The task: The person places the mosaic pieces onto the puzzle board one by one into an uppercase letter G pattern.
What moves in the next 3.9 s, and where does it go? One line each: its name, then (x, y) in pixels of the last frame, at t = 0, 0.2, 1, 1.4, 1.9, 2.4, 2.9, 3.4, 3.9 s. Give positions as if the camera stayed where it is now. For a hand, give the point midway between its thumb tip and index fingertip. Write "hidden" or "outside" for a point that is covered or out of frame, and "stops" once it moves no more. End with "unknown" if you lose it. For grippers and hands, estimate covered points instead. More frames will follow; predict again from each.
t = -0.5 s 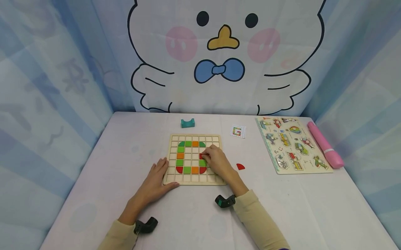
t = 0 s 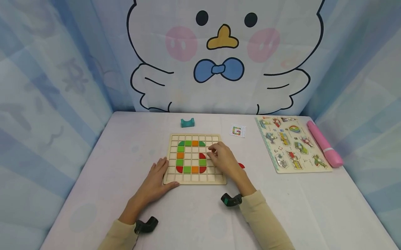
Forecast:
red quarter-circle mosaic piece: (242, 166) (242, 166) (242, 166) (241, 166) (241, 163) (234, 155) (217, 150) (203, 151) (195, 156)
right hand: (209, 151) (214, 152) (232, 159) (238, 166) (237, 166) (231, 156) (217, 151) (203, 150) (196, 154)

